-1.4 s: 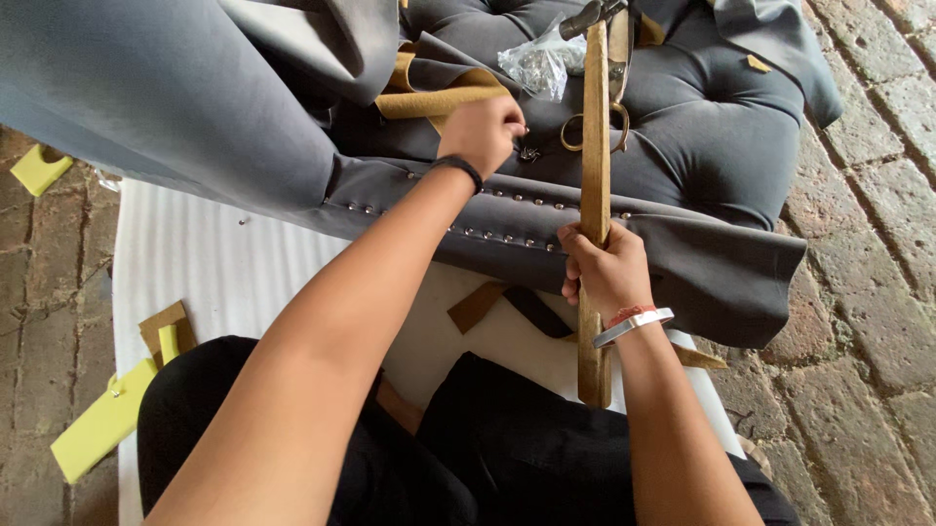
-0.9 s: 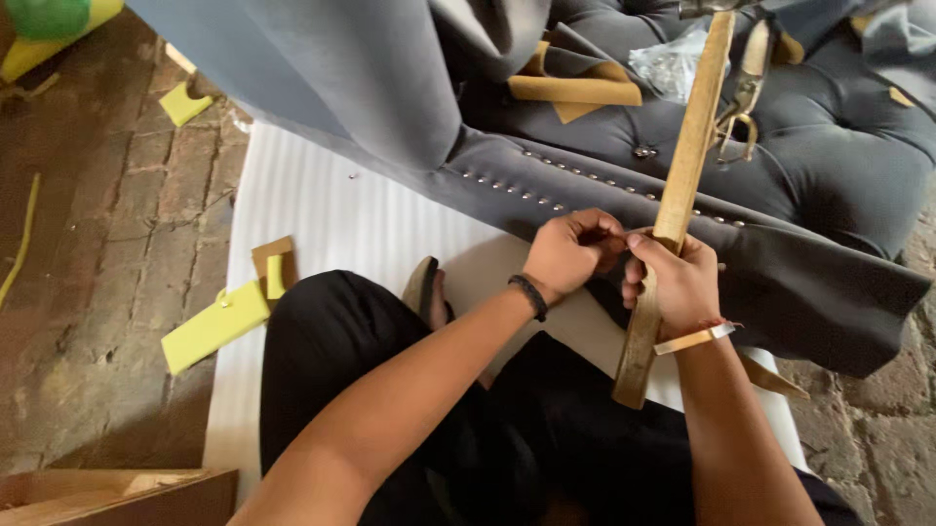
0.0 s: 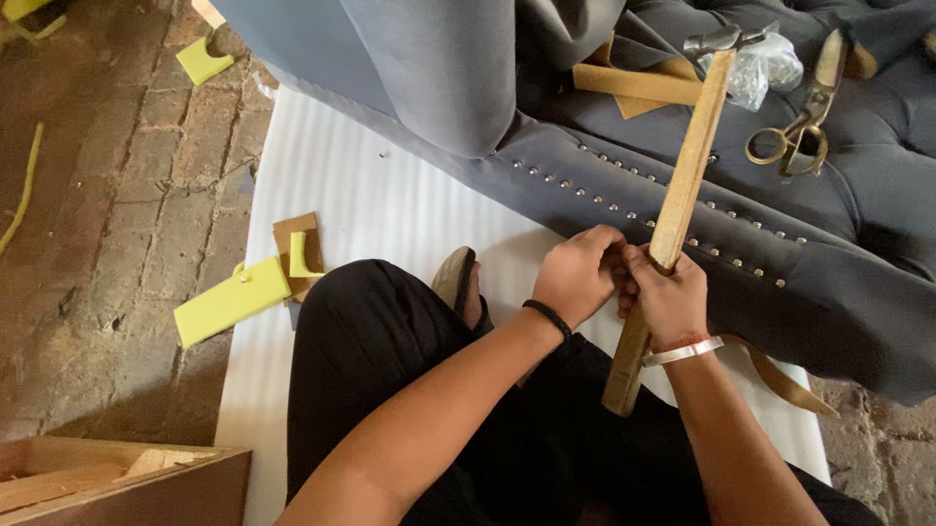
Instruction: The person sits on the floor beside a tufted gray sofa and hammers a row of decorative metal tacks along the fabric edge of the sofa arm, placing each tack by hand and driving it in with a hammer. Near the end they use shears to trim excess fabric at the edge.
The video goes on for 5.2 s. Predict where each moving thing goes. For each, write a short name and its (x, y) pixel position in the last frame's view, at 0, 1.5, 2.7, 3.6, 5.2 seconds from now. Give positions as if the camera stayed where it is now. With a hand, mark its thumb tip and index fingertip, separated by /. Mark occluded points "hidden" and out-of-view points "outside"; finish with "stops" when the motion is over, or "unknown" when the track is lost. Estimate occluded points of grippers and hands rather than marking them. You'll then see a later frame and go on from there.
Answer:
wooden-handled hammer: (677, 212) (600, 236) (618, 228) (640, 223) (899, 277)
left hand: (614, 256)/(614, 247) (519, 166)/(514, 164) (502, 196)/(497, 170) (495, 196)/(497, 176) outside
right hand: (628, 248)/(628, 263) (613, 283)/(633, 288) (624, 283)/(641, 288) (628, 278)/(623, 287) (874, 287)/(826, 303)

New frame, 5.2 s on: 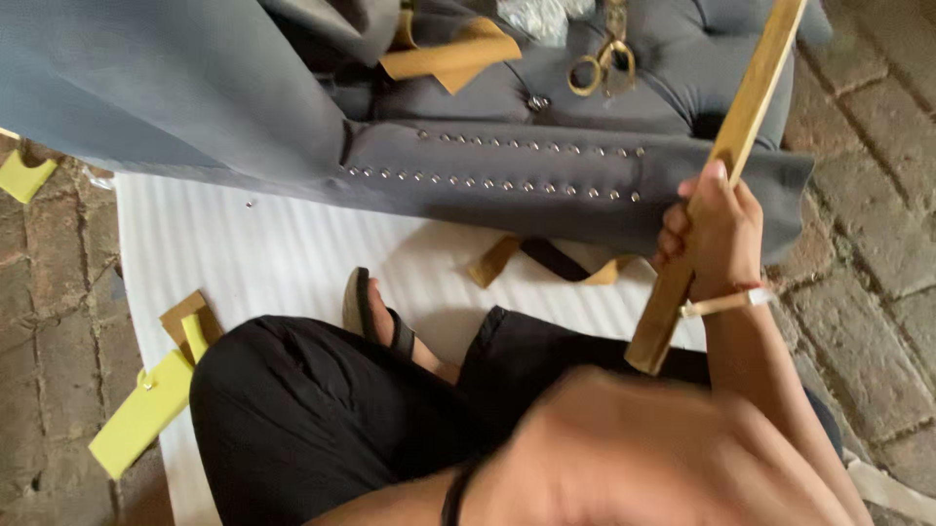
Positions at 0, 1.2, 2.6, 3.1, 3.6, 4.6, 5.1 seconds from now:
wooden-handled hammer: (731, 149) (716, 160) (716, 147) stops
brass-handled shears: (616, 29) (616, 29) (617, 32) (645, 67) (692, 320) (678, 330) (682, 327)
left hand: (717, 495)/(709, 506) outside (557, 210)/(569, 168) (589, 207)/(573, 161) (629, 206)/(598, 143) (622, 210)/(602, 157) (580, 215)/(594, 158)
right hand: (719, 164)/(691, 192) (701, 149)/(663, 181) (600, 91)/(620, 62) (621, 105)/(638, 118) (697, 349)/(666, 388) (696, 369)/(686, 412) (701, 374)/(694, 418)

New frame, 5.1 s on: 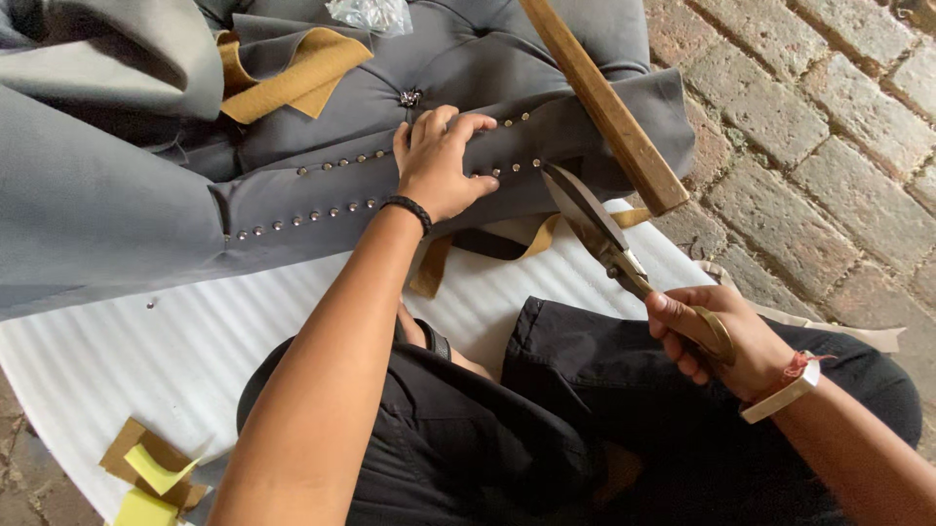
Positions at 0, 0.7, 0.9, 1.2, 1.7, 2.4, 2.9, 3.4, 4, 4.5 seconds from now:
brass-handled shears: (623, 264) (624, 254) (624, 254) (624, 252) (612, 254) (621, 255) (625, 256) (610, 262) (604, 255) (599, 253)
left hand: (497, 186)/(489, 127) (369, 198)/(358, 164) (356, 200)/(341, 194) (369, 196)/(356, 195) (413, 183)/(406, 182) (518, 159)/(504, 159) (506, 167)/(490, 150) (515, 164)/(503, 145) (511, 157)/(504, 135) (513, 154)/(507, 133)
right hand: (655, 296)/(663, 337) (651, 284)/(657, 314) (650, 281)/(657, 311) (650, 282)/(656, 309) (637, 285)/(640, 309) (639, 293)/(646, 323) (651, 282)/(671, 321) (634, 279)/(644, 318) (618, 283)/(636, 315) (604, 286)/(622, 306)

